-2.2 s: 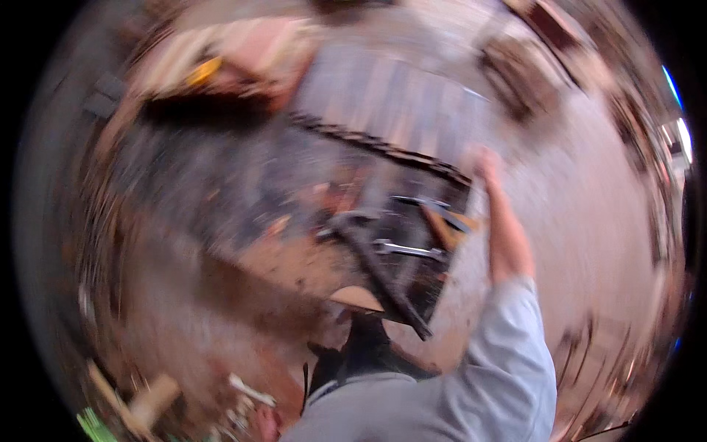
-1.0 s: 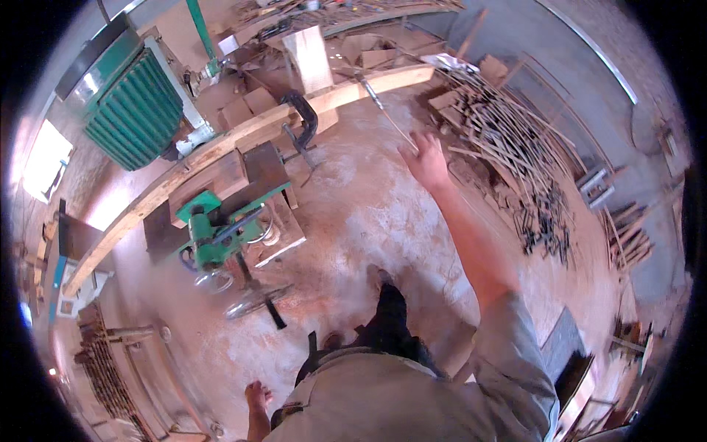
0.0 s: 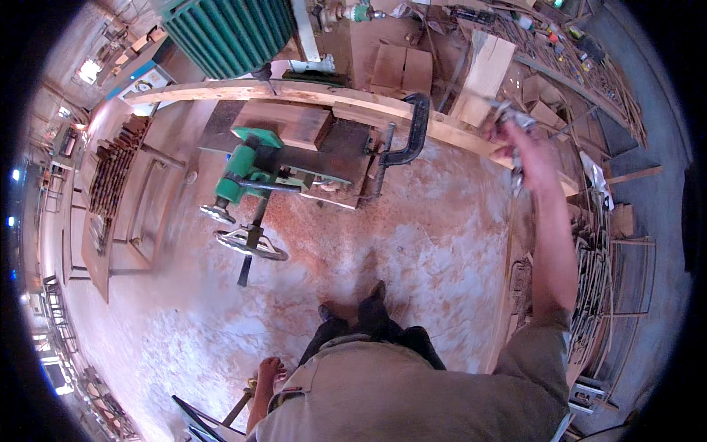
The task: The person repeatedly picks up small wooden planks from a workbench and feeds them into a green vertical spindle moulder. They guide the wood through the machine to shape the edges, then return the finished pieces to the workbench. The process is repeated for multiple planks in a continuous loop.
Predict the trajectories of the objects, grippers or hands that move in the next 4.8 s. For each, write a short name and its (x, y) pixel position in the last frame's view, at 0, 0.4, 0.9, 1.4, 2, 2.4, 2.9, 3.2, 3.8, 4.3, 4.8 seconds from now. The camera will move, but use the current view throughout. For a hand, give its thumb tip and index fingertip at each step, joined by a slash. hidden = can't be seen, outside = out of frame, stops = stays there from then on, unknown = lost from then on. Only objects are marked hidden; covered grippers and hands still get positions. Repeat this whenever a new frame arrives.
air blow gun with hose: (514, 124) (427, 120) (363, 94) (427, 123) (270, 330) (244, 370) (414, 323) (546, 197) (512, 148) hidden hidden
left hand: (279, 360)/(280, 361) (278, 345)/(281, 346) (284, 356)/(287, 357) (279, 330)/(279, 327) (243, 303)/(243, 300) (259, 323)/(256, 316) (271, 355)/(268, 354) (244, 332)/(247, 333) (269, 373)/(265, 372) (276, 353)/(277, 351) (187, 289)/(187, 286)
right hand: (506, 120)/(498, 121) (408, 120)/(408, 130) (349, 92)/(362, 109) (423, 119)/(435, 136) (309, 305)/(312, 307) (270, 372)/(277, 370) (416, 313)/(430, 320) (541, 174)/(534, 178) (509, 149)/(523, 151) (474, 228)/(485, 220) (296, 273)/(301, 274)

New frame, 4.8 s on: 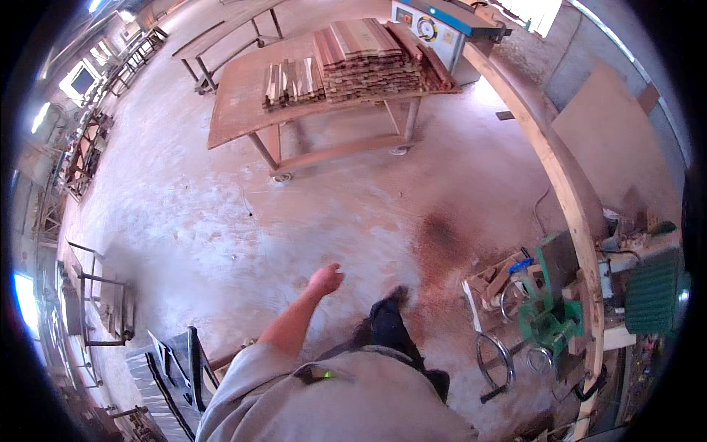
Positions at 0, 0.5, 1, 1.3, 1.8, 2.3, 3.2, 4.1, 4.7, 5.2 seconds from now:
narrow dark wooden plank: (266, 86) (266, 86) (266, 86) (265, 88) (248, 89) (417, 96) (567, 243) (581, 299) (587, 294) (589, 294)
metal clamp lever: (555, 360) (555, 360) (555, 360) (555, 360) (555, 360) (555, 360) (555, 360) (555, 360) (575, 342) (545, 301)
left hand: (341, 275)/(337, 267) (287, 163)/(289, 169) (267, 116)/(265, 123) (265, 115)/(267, 121) (230, 120)/(226, 117) (357, 81)/(362, 80) (547, 204)/(547, 208) (570, 257)/(562, 258) (574, 263)/(567, 263) (570, 269)/(565, 269)
right hand: (449, 368)/(446, 367) (452, 342)/(449, 345) (440, 333)/(440, 336) (432, 293)/(431, 298) (439, 293)/(435, 296) (433, 334)/(428, 335) (383, 368)/(378, 364) (465, 435)/(462, 429) (591, 344)/(586, 335) (552, 275)/(546, 287)

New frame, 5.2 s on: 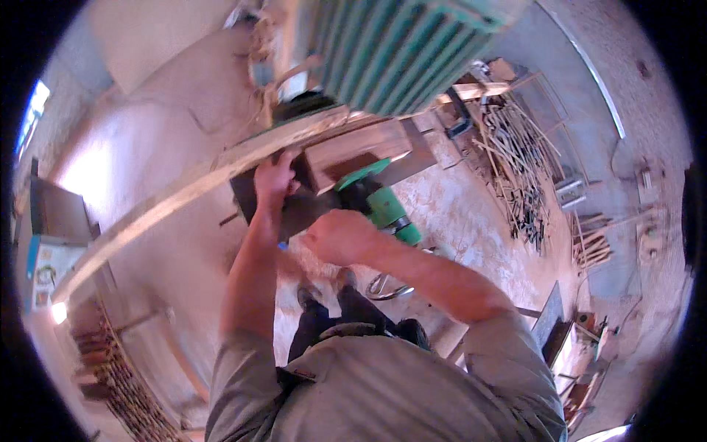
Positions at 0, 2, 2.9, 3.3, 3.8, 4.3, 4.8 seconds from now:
metal clamp lever: (337, 229) (352, 234) stops
long green feed lever with white grip: hidden (594, 97) (579, 123) (571, 135) (559, 148) (550, 158) (540, 166)
right hand: (306, 244)/(321, 242) (672, 223)/(661, 211) (633, 263)/(626, 242) (621, 269)/(614, 248) (603, 273)/(597, 254) (589, 276)/(586, 251) (573, 276)/(572, 255)

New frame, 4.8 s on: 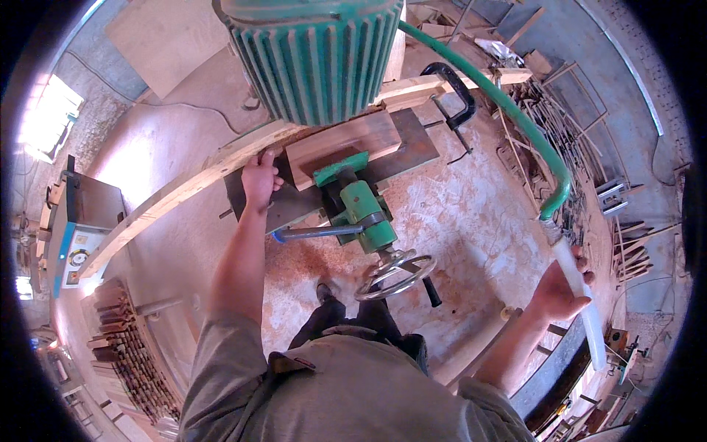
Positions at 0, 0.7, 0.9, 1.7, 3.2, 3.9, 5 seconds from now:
narrow dark wooden plank: (323, 127) (324, 125) (324, 126) (321, 128) (485, 402) outside (340, 434)
left hand: (271, 152)/(272, 157) (274, 150)/(274, 157) (277, 148)/(276, 155) (268, 151)/(272, 156) (471, 376)/(470, 380) (484, 416)/(484, 413) (500, 435)/(504, 439)

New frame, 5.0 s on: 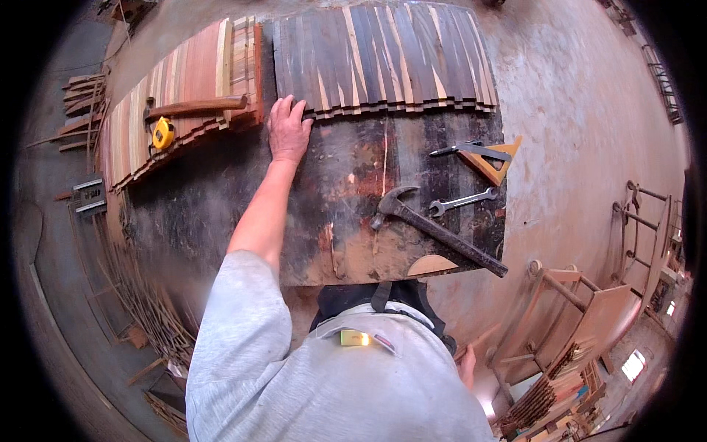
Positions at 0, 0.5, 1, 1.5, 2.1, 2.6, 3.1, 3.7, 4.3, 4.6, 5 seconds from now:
narrow dark wooden plank: (474, 345) (472, 340) (467, 339) (464, 342) (462, 340) (460, 339) (460, 338) stops
left hand: (308, 121)/(301, 102) (306, 121)/(307, 104) (337, 121)/(327, 94) (344, 118)/(340, 93) (346, 118)/(343, 93) (380, 113)/(379, 85) (376, 110)/(381, 87) (406, 116)/(398, 82) (414, 112)/(410, 81) (414, 112)/(409, 81) (439, 108)/(435, 79)
right hand: (471, 344)/(461, 342) (469, 341)/(460, 339) (462, 341)/(453, 339) (461, 343)/(452, 342) (460, 341)/(450, 340) (459, 342)/(448, 340) (457, 340)/(447, 339) (450, 341)/(441, 340) stops

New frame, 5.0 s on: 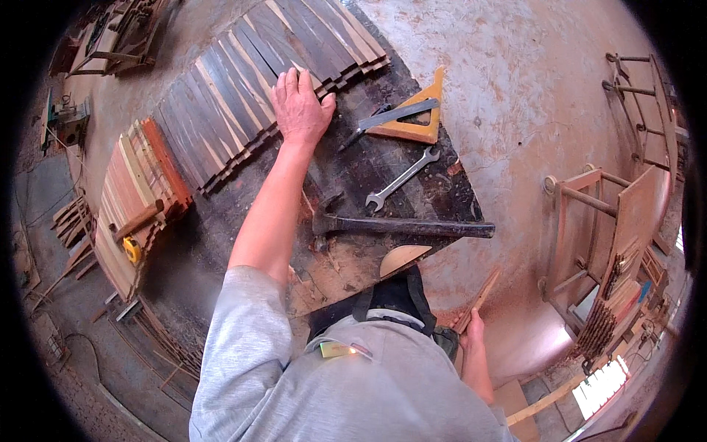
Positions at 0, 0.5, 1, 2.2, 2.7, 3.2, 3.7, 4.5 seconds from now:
narrow dark wooden plank: (477, 302) (476, 302) (479, 300) (488, 303) (470, 172) (239, 157) (175, 136) hidden
left hand: (329, 96)/(304, 71) (328, 89)/(318, 63) (324, 90)/(316, 65) (360, 76)/(341, 51) (424, 198)/(420, 174) (247, 164)/(251, 160) (185, 144)/(183, 149) (186, 143)/(169, 141)
right hand: (475, 308)/(464, 313) (474, 309)/(462, 313) (475, 307)/(463, 311) (486, 307)/(475, 311) (464, 230)/(461, 219) (378, 238)/(382, 205) (474, 266)/(481, 255) (460, 281)/(466, 275)

